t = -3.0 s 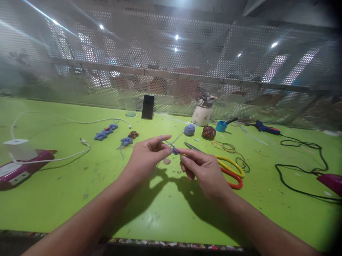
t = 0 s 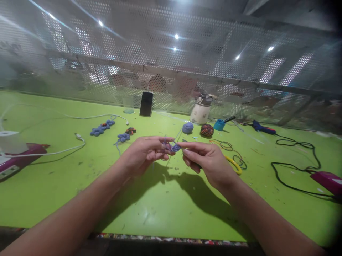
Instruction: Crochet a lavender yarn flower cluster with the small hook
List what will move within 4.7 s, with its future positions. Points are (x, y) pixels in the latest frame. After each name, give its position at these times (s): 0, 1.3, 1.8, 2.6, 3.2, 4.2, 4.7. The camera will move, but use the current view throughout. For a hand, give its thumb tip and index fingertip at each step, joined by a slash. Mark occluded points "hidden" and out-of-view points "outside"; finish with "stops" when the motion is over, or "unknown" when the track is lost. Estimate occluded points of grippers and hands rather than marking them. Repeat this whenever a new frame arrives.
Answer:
small crochet hook with green handle: (185, 151) (186, 160) (186, 148) (195, 147) (188, 148) (188, 153) (188, 154)
left hand: (168, 147)/(175, 141) (171, 152)/(179, 134) (180, 145)/(174, 127) (176, 144)/(172, 122) (177, 145)/(174, 127) (179, 144)/(175, 131) (179, 145)/(175, 131)
right hand: (183, 151)/(175, 145) (177, 155)/(171, 151) (183, 149)/(177, 140) (193, 149)/(182, 145) (188, 154)/(181, 148) (183, 150)/(175, 137) (184, 150)/(175, 138)

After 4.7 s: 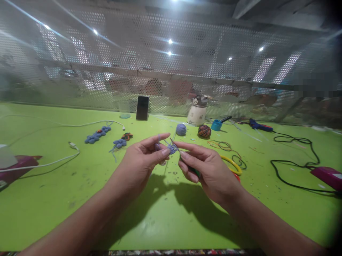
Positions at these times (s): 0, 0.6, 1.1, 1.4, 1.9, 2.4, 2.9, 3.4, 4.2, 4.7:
small crochet hook with green handle: (184, 158) (184, 158) (184, 157) (185, 156) (184, 156) (184, 158) (183, 158) (184, 166) (181, 163) (183, 160)
left hand: (175, 149)/(171, 135) (173, 149)/(170, 135) (173, 149)/(171, 135) (175, 152)/(171, 134) (173, 151)/(170, 136) (173, 151)/(172, 135) (171, 143)/(172, 139) (174, 154)/(177, 139) (176, 151)/(173, 140) (176, 157)/(174, 140)
right hand: (180, 154)/(171, 143) (180, 155)/(172, 144) (179, 155)/(172, 144) (180, 154)/(173, 143) (180, 153)/(174, 144) (179, 155)/(171, 147) (177, 156)/(170, 150) (174, 158)/(168, 153) (176, 155)/(170, 143) (179, 157)/(171, 146)

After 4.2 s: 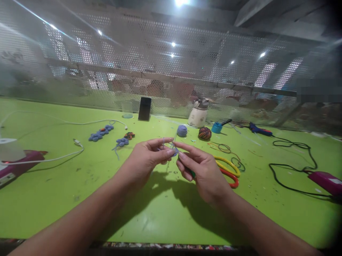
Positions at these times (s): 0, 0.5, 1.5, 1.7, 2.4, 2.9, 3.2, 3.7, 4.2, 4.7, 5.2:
small crochet hook with green handle: (182, 162) (185, 159) (183, 152) (181, 152) (180, 156) (180, 156) (180, 156) (184, 158) (183, 162) (187, 154) (187, 154)
left hand: (178, 150)/(175, 140) (177, 156)/(176, 140) (171, 149)/(172, 136) (171, 148)/(172, 135) (172, 150)/(172, 140) (172, 151)/(172, 141) (174, 152)/(171, 139) (170, 151)/(171, 138) (172, 147)/(169, 130) (170, 144)/(169, 131) (166, 142)/(168, 130)
right hand: (178, 154)/(172, 143) (180, 156)/(173, 146) (183, 156)/(177, 147) (186, 158)/(174, 150) (187, 158)/(172, 153) (189, 160)/(172, 152) (187, 159)/(172, 152) (181, 159)/(170, 152) (177, 154)/(173, 147) (185, 156)/(174, 147) (187, 158)/(172, 148)

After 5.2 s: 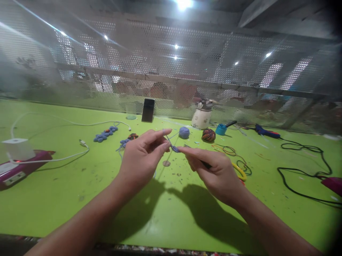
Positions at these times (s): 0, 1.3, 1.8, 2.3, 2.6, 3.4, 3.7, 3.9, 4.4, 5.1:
small crochet hook with green handle: (191, 156) (185, 161) hidden hidden (236, 193) (298, 191) (335, 149) (261, 132) (239, 134) (214, 145)
lavender crochet flower piece: (175, 149) (173, 155) hidden hidden (206, 178) (285, 177) outside (263, 119) (237, 127) (206, 139)
left hand: (170, 144)/(172, 131) (176, 149)/(179, 141) unknown
right hand: (191, 160)/(176, 150) (184, 165)/(172, 155) unknown

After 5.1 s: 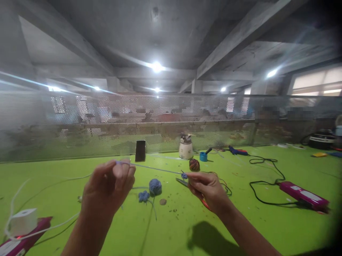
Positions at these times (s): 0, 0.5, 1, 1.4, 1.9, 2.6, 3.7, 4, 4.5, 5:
small crochet hook with green handle: (190, 179) (185, 181) (172, 187) (171, 188) (173, 188) (173, 188) (173, 188) (171, 188) (169, 194) (171, 190)
lavender crochet flower piece: (184, 176) (179, 178) (167, 186) (165, 186) (167, 185) (167, 187) (167, 187) (166, 188) (167, 195) (167, 191)
left hand: (120, 162)/(122, 176) (137, 165)/(136, 182) (152, 174)/(150, 186) (164, 187)/(165, 168) (166, 187)/(164, 172) (166, 185)/(165, 173) (167, 187)/(166, 181) (165, 191)/(162, 190) (167, 197)/(163, 184) (167, 193)/(162, 180)
right hand: (190, 182)/(186, 176) (185, 184)/(179, 177) (174, 191)/(168, 184) (172, 191)/(166, 184) (174, 192)/(167, 183) (174, 192)/(169, 184) (174, 190)/(168, 185) (172, 191)/(166, 186) (170, 196)/(163, 192) (171, 192)/(166, 188)

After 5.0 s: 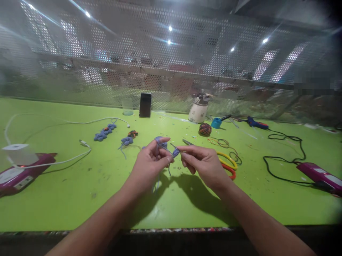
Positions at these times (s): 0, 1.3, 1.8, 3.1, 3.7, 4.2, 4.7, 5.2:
small crochet hook with green handle: (180, 152) (181, 163) (178, 162) (194, 156) (190, 159) (186, 155) stops
lavender crochet flower piece: (175, 153) (174, 163) (172, 162) (176, 156) (175, 158) (176, 155) stops
left hand: (177, 155)/(170, 139) (177, 165)/(163, 129) (172, 164)/(166, 129) (178, 159)/(161, 123) (177, 159)/(169, 130) (179, 160)/(167, 130) (178, 159)/(162, 127) (181, 158)/(169, 131)
right hand: (181, 155)/(174, 149) (178, 164)/(169, 161) (175, 164)/(169, 162) (195, 157)/(185, 157) (189, 163)/(182, 161) (185, 160)/(178, 157) (187, 160)/(179, 154) (183, 157)/(175, 146)

